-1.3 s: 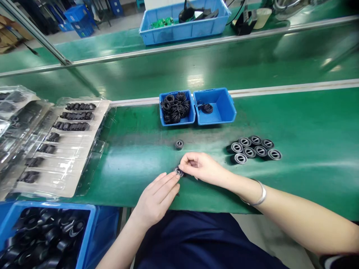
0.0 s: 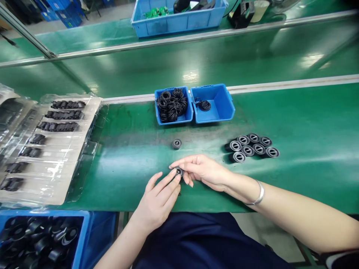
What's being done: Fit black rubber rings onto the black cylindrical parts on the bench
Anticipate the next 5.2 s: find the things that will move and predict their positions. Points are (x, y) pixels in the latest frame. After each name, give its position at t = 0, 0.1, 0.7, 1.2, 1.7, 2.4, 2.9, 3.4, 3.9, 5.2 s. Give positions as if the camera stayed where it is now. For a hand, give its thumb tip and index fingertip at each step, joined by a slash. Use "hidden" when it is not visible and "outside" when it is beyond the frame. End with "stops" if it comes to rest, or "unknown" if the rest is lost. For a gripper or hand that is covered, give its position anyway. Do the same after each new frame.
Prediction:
right hand: (178, 167)/(171, 169) (179, 168)/(171, 168) (183, 170)/(171, 168) (184, 167)/(173, 167) (178, 165)/(173, 169) (178, 165)/(174, 166) (177, 166)/(174, 166) (180, 164)/(174, 164) (181, 162)/(175, 164) (179, 166)/(177, 161)

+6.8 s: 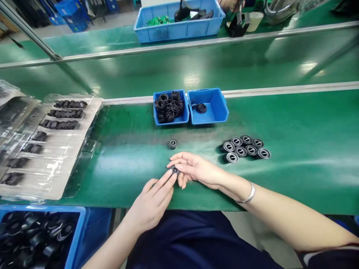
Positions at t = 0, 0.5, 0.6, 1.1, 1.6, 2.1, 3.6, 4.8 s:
black cylindrical part: (175, 170) (175, 169) (175, 168) (176, 167) (170, 154) (161, 156) stops
black cylindrical part: (228, 146) (228, 146) (228, 146) (228, 146) (228, 146) (228, 146) hidden (196, 161)
bunch of black rubber rings: hidden hidden hidden hidden hidden hidden (178, 174) (181, 168)
left hand: (165, 197)/(174, 190) (164, 197)/(174, 189) (164, 197)/(175, 189) (166, 194)/(175, 186) (160, 177)/(168, 173) (149, 177)/(158, 174) (181, 173)/(183, 172) (179, 168)/(184, 164)
right hand: (175, 167)/(173, 162) (177, 174)/(171, 162) (177, 172)/(171, 162) (178, 160)/(176, 156) (175, 150)/(167, 144) (167, 158)/(158, 145) (201, 166)/(195, 153) (200, 156)/(203, 160)

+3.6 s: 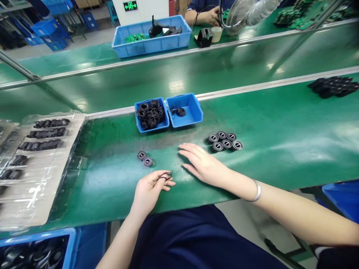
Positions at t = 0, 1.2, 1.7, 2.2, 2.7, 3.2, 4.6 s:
left hand: (167, 175)/(170, 174) (165, 171)/(170, 166) (177, 182)/(185, 175) (174, 185)/(181, 179) (174, 186)/(182, 181) stops
right hand: (185, 165)/(178, 154) (182, 156)/(186, 160) (182, 156)/(186, 159) (176, 160)/(178, 161) (181, 160)/(174, 160) (178, 157)/(171, 161) (177, 156)/(175, 156)

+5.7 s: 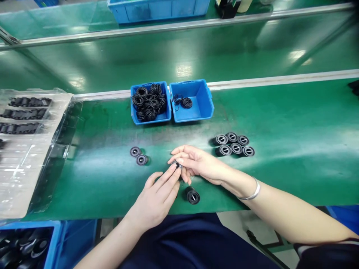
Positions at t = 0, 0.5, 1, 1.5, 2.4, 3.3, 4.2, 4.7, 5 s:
black cylindrical part: (142, 160) (142, 160) (141, 161) (149, 165) (152, 163) stops
black cylindrical part: (135, 152) (135, 152) (134, 153) (154, 153) stops
black cylindrical part: (177, 164) (176, 165) (172, 166) (168, 154) (165, 152) stops
black cylindrical part: (192, 196) (192, 196) (192, 196) (192, 196) (192, 196) (175, 188) stops
bunch of black rubber rings: hidden hidden (133, 170) (143, 166) (142, 196) (156, 189) (157, 203) hidden hidden
left hand: (171, 193)/(181, 184) (171, 193)/(181, 182) (133, 167)/(141, 166) (143, 163)/(152, 163) (140, 189)/(152, 187) (158, 188)/(162, 182) (152, 200)/(163, 196) (162, 215)/(172, 207) (167, 217)/(177, 209)
right hand: (176, 160)/(174, 156) (177, 161)/(173, 157) (177, 158)/(170, 154) (174, 154)/(167, 146) (188, 147)/(182, 143) (177, 202)/(170, 183) (178, 186)/(183, 189) stops

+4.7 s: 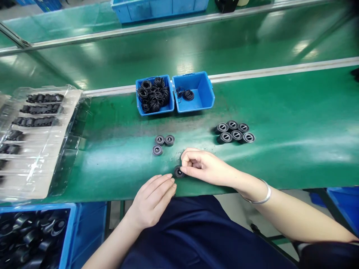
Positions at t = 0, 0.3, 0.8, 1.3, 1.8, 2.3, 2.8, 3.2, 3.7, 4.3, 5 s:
black cylindrical part: (178, 172) (179, 172) (181, 173) (180, 171) (184, 170) (184, 167) (185, 165) (183, 166) (183, 165) (172, 152) (170, 149)
left hand: (168, 195)/(177, 188) (172, 197)/(181, 190) (171, 192)/(181, 186) (173, 192)/(181, 186) (179, 195)/(187, 189) (178, 191)/(186, 185) (179, 190)/(188, 183) (175, 190)/(186, 183) (175, 192)/(186, 182) (169, 176)/(176, 169) (155, 171)/(166, 164)
right hand: (182, 170)/(187, 173) (182, 170)/(187, 173) (173, 171)/(176, 169) (183, 166)/(175, 165) (183, 164)/(174, 165) (186, 164)/(174, 163) (185, 159)/(175, 162) (186, 152)/(177, 157) (186, 154)/(179, 158) (189, 155)/(182, 151) (237, 146)/(229, 144)

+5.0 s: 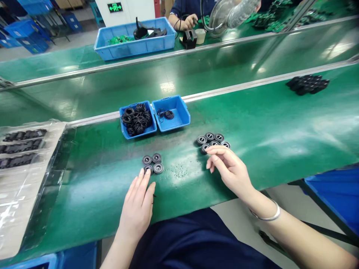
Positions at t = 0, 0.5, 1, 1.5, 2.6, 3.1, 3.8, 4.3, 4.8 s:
black cylindrical part: (206, 149) (197, 158) (189, 165) (180, 172) (179, 182) stops
bunch of black rubber rings: hidden (159, 202) (167, 197) hidden hidden hidden hidden hidden hidden
left hand: (145, 194)/(156, 184) (160, 198)/(164, 196) (170, 194)/(176, 186) (169, 194)/(175, 187) (172, 208)/(182, 198) (174, 208)/(182, 198) (178, 211)/(186, 201) (178, 209)/(187, 199) (178, 207)/(186, 199)
right hand: (215, 156)/(208, 155) (204, 162)/(198, 158) (178, 192)/(181, 196) (184, 170)/(190, 175) (174, 180)/(175, 179) (180, 176)/(174, 176) (181, 177)/(173, 179) (186, 179)/(175, 174) (186, 179)/(174, 172)

